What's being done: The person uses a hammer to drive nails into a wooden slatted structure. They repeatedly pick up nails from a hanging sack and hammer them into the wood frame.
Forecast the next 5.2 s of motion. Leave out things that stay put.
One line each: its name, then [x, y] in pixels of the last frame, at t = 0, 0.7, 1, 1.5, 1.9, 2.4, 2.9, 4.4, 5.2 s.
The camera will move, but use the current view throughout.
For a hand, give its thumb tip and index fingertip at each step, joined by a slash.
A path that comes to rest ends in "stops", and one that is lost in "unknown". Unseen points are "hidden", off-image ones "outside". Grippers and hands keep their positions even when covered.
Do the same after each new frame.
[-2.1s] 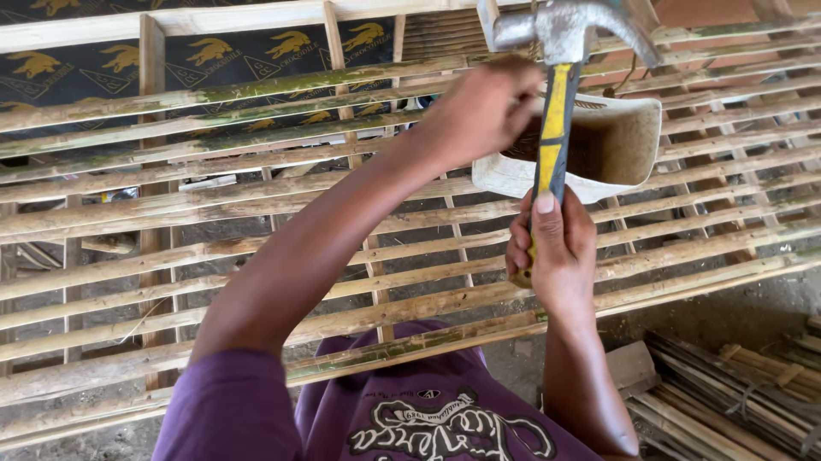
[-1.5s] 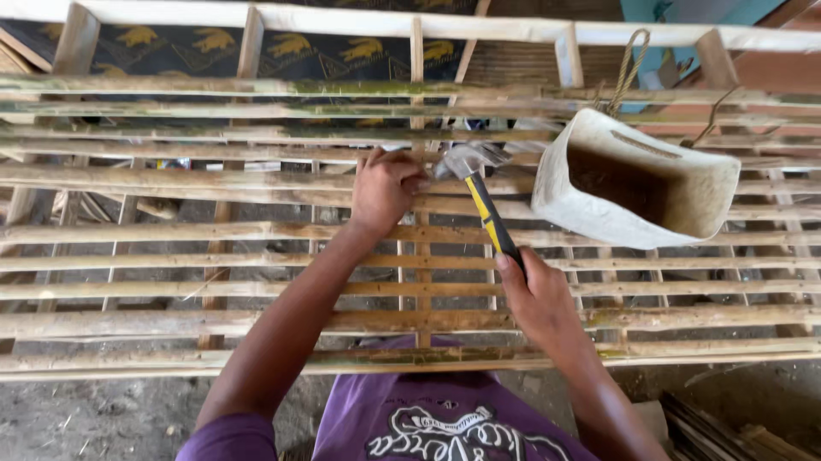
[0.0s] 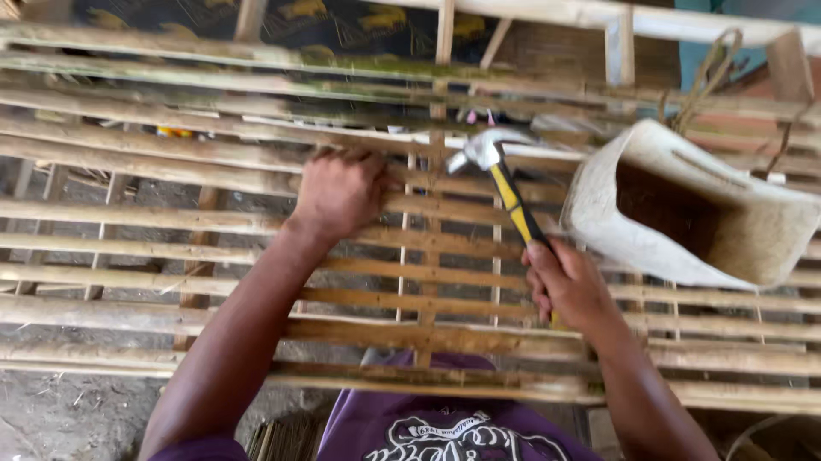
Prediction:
claw hammer with yellow and black handle: [509, 199] [552, 203] [541, 204] [539, 200] [543, 203] [538, 204] [602, 193] outside [701, 193]
left hand: [395, 163]/[385, 171] [446, 137]/[417, 142] [442, 134]/[425, 129] [442, 136]/[409, 116] [438, 121]/[422, 116] [439, 124]/[419, 124] [438, 118]/[421, 121] [633, 209]/[640, 212] [558, 124]/[574, 136]
right hand: [534, 249]/[528, 271] [570, 249]/[559, 274] [567, 249]/[557, 271] [563, 248]/[552, 269] [559, 250]/[553, 272] [562, 249]/[554, 270] [601, 241]/[583, 256] [792, 295]/[731, 280] [660, 278]/[623, 267]

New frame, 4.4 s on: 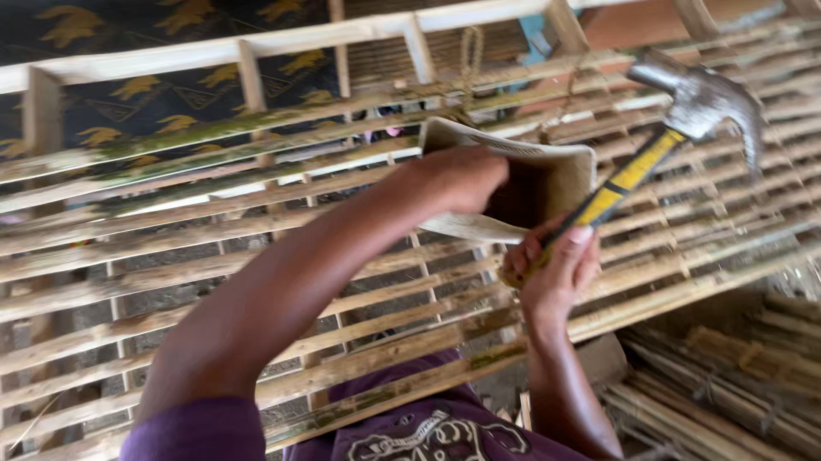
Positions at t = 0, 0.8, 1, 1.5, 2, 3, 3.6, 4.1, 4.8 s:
claw hammer with yellow and black handle: [629, 177] [485, 172] [356, 215] [331, 211] [355, 207] [331, 209] [407, 181] [394, 149] [375, 178]
small metal nail: hidden [402, 135] [355, 158] [263, 202] [250, 207] hidden hidden hidden hidden
left hand: [476, 192]/[485, 192] [368, 143]/[384, 150] [238, 179]/[252, 181] [263, 208]/[260, 202] [249, 209]/[250, 204] [249, 205]/[241, 200] [248, 162]/[243, 147] [500, 185]/[503, 184] [310, 156]/[306, 154]
right hand: [588, 232]/[553, 232] [478, 256]/[461, 253] [384, 269]/[389, 277] [358, 262]/[371, 269] [377, 265]/[381, 276] [362, 263]/[375, 277] [416, 248]/[415, 253] [408, 226]/[408, 246] [392, 232]/[391, 244]

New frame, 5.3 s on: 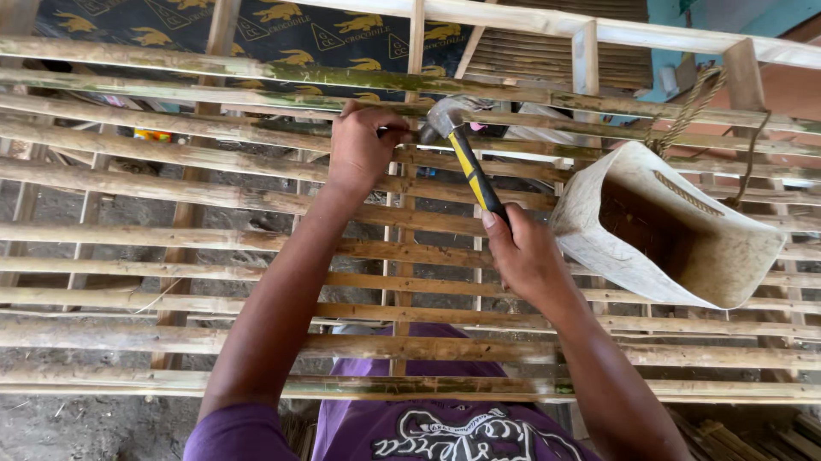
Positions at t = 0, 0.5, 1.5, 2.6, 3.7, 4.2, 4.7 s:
claw hammer with yellow and black handle: [471, 170] [461, 165] [481, 179] [530, 120] [517, 130] [521, 140] [526, 150]
small metal nail: [408, 132] [402, 132] [395, 121] hidden hidden hidden hidden
left hand: [410, 132]/[408, 129] [411, 143]/[404, 130] [375, 124]/[383, 128] [346, 29]/[344, 35] [659, 208]/[644, 190] [693, 221]/[675, 197] [501, 84]/[479, 92]
right hand: [486, 218]/[493, 236] [478, 217]/[481, 234] [497, 233]/[489, 245] [523, 185]/[514, 201] [503, 192]/[502, 207] [517, 184]/[511, 203] [535, 193]/[522, 213]

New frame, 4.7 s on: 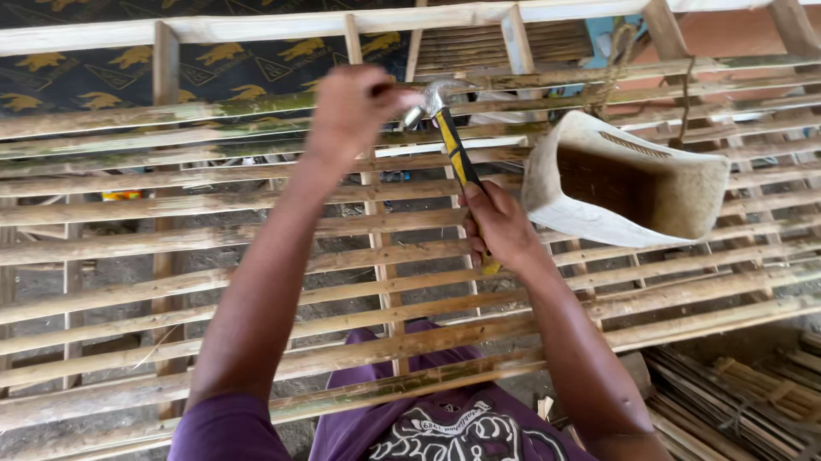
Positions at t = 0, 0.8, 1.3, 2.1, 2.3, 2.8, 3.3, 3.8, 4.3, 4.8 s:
claw hammer with yellow and black handle: [455, 151] [446, 119] [431, 159] [437, 105] [398, 151] [440, 145] [436, 149] [430, 148] [401, 129] [408, 107]
small metal nail: [410, 90] [356, 117] hidden hidden hidden hidden hidden hidden hidden hidden
small metal nail: hidden hidden hidden hidden hidden hidden hidden hidden [333, 93] [356, 98]
left hand: [415, 97]/[400, 107] [361, 117]/[357, 114] [337, 137]/[334, 128] [341, 135]/[336, 129] [338, 142]/[337, 137] [608, 172]/[603, 173] [592, 184]/[593, 184] [615, 198]/[598, 189] [327, 80]/[333, 80] [359, 101]/[352, 100]
right hand: [471, 189]/[465, 210] [448, 171]/[444, 189] [455, 200]/[456, 215] [452, 165]/[454, 177] [428, 180]/[441, 184] [465, 189]/[463, 209] [444, 187]/[447, 209] [439, 202]/[441, 222] [417, 169]/[430, 184] [416, 163]/[428, 178]

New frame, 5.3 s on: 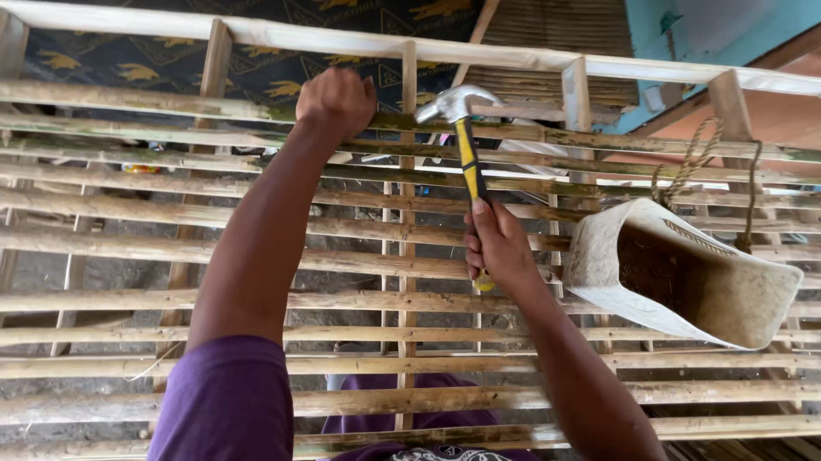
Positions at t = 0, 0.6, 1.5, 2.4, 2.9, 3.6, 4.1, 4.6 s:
claw hammer with yellow and black handle: [468, 160] [567, 125] [636, 162] [585, 181] [526, 210] [412, 254] [418, 246] [404, 250]
small metal nail: hidden hidden hidden hidden [418, 203] [351, 211] [359, 213] [353, 222]
left hand: [368, 78]/[346, 112] [369, 79]/[356, 114] [529, 191]/[559, 171] [501, 215]/[505, 208] [415, 207]/[407, 205] [344, 208]/[353, 199] [362, 220]/[362, 213] [361, 220]/[361, 214]
right hand: [478, 205]/[470, 225] [514, 184]/[503, 186] [623, 219]/[587, 227] [587, 240]/[558, 255] [525, 275]/[506, 284] [434, 299]/[446, 310] [435, 298]/[444, 312] [425, 296]/[438, 312]

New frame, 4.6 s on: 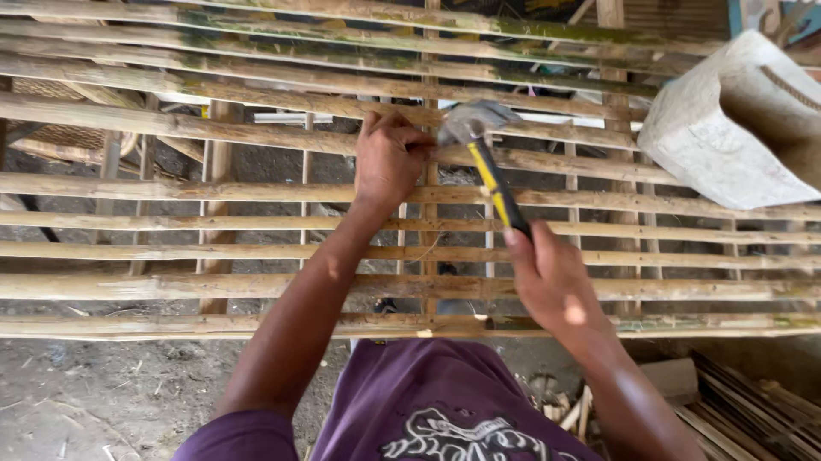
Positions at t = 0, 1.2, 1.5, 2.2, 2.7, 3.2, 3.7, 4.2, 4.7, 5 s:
claw hammer with yellow and black handle: [489, 179] [733, 186] [543, 168] [613, 119] [579, 110] [569, 158] [500, 174] [550, 168] [522, 193] [576, 194]
small metal nail: hidden hidden hidden hidden hidden hidden [423, 121] [441, 135] hidden hidden
left hand: [433, 144]/[434, 137] [416, 158]/[398, 164] [415, 158]/[396, 161] [672, 174]/[687, 146] [694, 151]/[692, 152] [639, 82]/[630, 72] [424, 125]/[427, 119] [441, 138]/[439, 134] [407, 149]/[400, 146] [410, 153]/[401, 146]
right hand: [511, 231]/[520, 249] [610, 249]/[588, 242] [552, 233]/[549, 243] [609, 214]/[594, 214] [586, 194]/[571, 214] [585, 198]/[567, 226] [518, 223]/[534, 242] [557, 222]/[547, 227] [546, 250]/[541, 266] [596, 275]/[576, 281]

